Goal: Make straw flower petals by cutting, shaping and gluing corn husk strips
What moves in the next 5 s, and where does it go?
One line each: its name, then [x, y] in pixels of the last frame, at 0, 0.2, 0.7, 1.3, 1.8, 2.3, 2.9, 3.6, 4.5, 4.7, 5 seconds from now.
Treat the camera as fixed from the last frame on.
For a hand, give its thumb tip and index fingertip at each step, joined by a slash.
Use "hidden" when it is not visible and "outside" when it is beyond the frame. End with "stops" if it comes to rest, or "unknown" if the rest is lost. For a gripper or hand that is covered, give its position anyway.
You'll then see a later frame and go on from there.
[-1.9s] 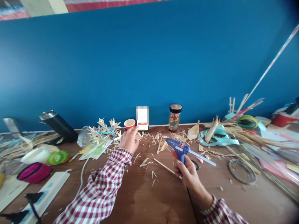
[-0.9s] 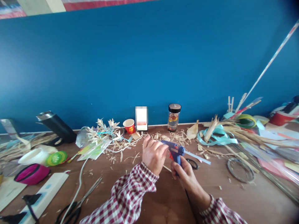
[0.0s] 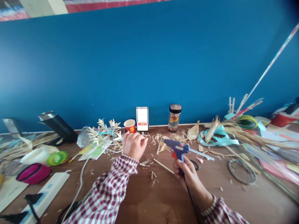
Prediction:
left hand: [145, 139]/[145, 141] [140, 140]/[142, 139] [150, 148]/[151, 148] [164, 149]/[163, 149] [164, 148]/[163, 152] [154, 141]/[153, 142] [147, 142]/[145, 141] unknown
right hand: [177, 159]/[179, 163] [179, 158]/[179, 162] [179, 158]/[180, 162] [177, 160]/[178, 163] [173, 164]/[171, 160] [175, 160]/[174, 159] stops

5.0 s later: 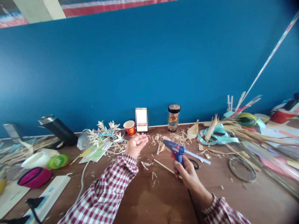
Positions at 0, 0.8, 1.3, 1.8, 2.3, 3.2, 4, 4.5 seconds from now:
blue hot glue gun: [176, 149] [176, 150] [175, 150] [175, 152] [173, 156] [162, 167] stops
forked corn husk petal piece: [145, 165] [145, 165] [144, 165] [140, 158] [141, 158] [139, 158] stops
left hand: [149, 141]/[146, 136] [143, 143]/[144, 140] [144, 164]/[147, 162] [143, 159]/[141, 156] [146, 160]/[144, 158] [145, 159]/[144, 161] stops
right hand: [174, 161]/[175, 161] [174, 161]/[174, 159] [174, 162]/[175, 162] [172, 164]/[173, 161] [171, 169]/[172, 171] [166, 177]/[168, 189] stops

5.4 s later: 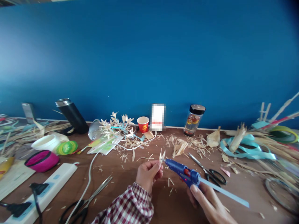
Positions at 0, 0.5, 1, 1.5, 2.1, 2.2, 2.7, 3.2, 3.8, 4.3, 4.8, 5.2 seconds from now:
blue hot glue gun: [185, 173] [185, 173] [185, 173] [186, 173] [187, 173] [185, 173] [185, 172] [276, 183] outside [298, 196] stops
left hand: [163, 161]/[162, 164] [163, 162]/[162, 164] [163, 161]/[162, 164] [163, 161]/[161, 164] [163, 161]/[161, 164] [163, 161]/[161, 164] [161, 160]/[159, 162] [160, 164]/[159, 161] [162, 164]/[161, 162] [155, 160]/[157, 160] [157, 159]/[156, 159] [159, 161]/[157, 161]
right hand: [191, 186]/[192, 201] [191, 186]/[193, 201] [192, 186]/[192, 201] [191, 187]/[192, 201] [192, 185]/[192, 199] [192, 186]/[193, 200] [192, 190]/[191, 169] [277, 203]/[275, 187] outside outside/[243, 217] [173, 177]/[167, 181] [170, 179]/[168, 181]

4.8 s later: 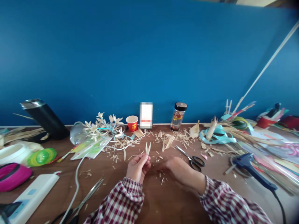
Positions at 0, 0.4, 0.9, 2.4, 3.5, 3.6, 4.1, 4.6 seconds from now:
forked corn husk petal piece: [148, 149] [149, 151] [154, 155] [156, 156] [160, 165] stops
small single corn husk petal: [160, 174] [159, 172] [158, 161] [160, 155] [161, 162] stops
left hand: [148, 155]/[147, 155] [150, 156]/[148, 156] [156, 160]/[153, 159] [156, 160]/[154, 162] [163, 168]/[159, 166] stops
right hand: [163, 168]/[158, 173] [161, 170]/[159, 173] [162, 166]/[158, 167] [164, 157]/[163, 160] [164, 160]/[162, 162] [163, 160]/[162, 162] [164, 162]/[163, 164] [163, 163]/[162, 164]

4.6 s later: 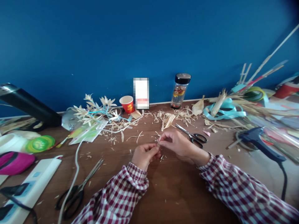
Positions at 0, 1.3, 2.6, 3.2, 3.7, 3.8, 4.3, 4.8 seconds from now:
right hand: [160, 143]/[160, 143] [160, 141]/[159, 136] [163, 140]/[160, 143] [162, 141]/[159, 144] [160, 140]/[159, 139] [160, 141]/[159, 142] [160, 139]/[159, 142] [160, 140]/[160, 144]

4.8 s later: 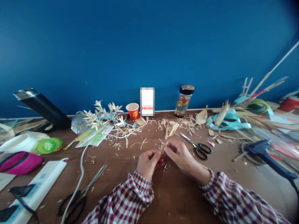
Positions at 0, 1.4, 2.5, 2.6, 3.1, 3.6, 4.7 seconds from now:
forked corn husk petal piece: [162, 148] [161, 149] [162, 151] [161, 151] [149, 141] [136, 136] hidden
small single corn husk petal: [164, 147] [162, 148] [166, 149] [163, 150] [150, 140] [137, 135] hidden
left hand: [162, 151]/[162, 153] [163, 151]/[163, 154] [157, 154]/[161, 152] [158, 154]/[161, 153] [148, 144]/[149, 146] [139, 138]/[137, 139] unknown
right hand: [165, 148]/[165, 153] [164, 149]/[163, 152] [163, 151]/[162, 150] [163, 151]/[163, 150] [167, 147]/[166, 146] [198, 151]/[196, 149] [265, 202]/[258, 199]

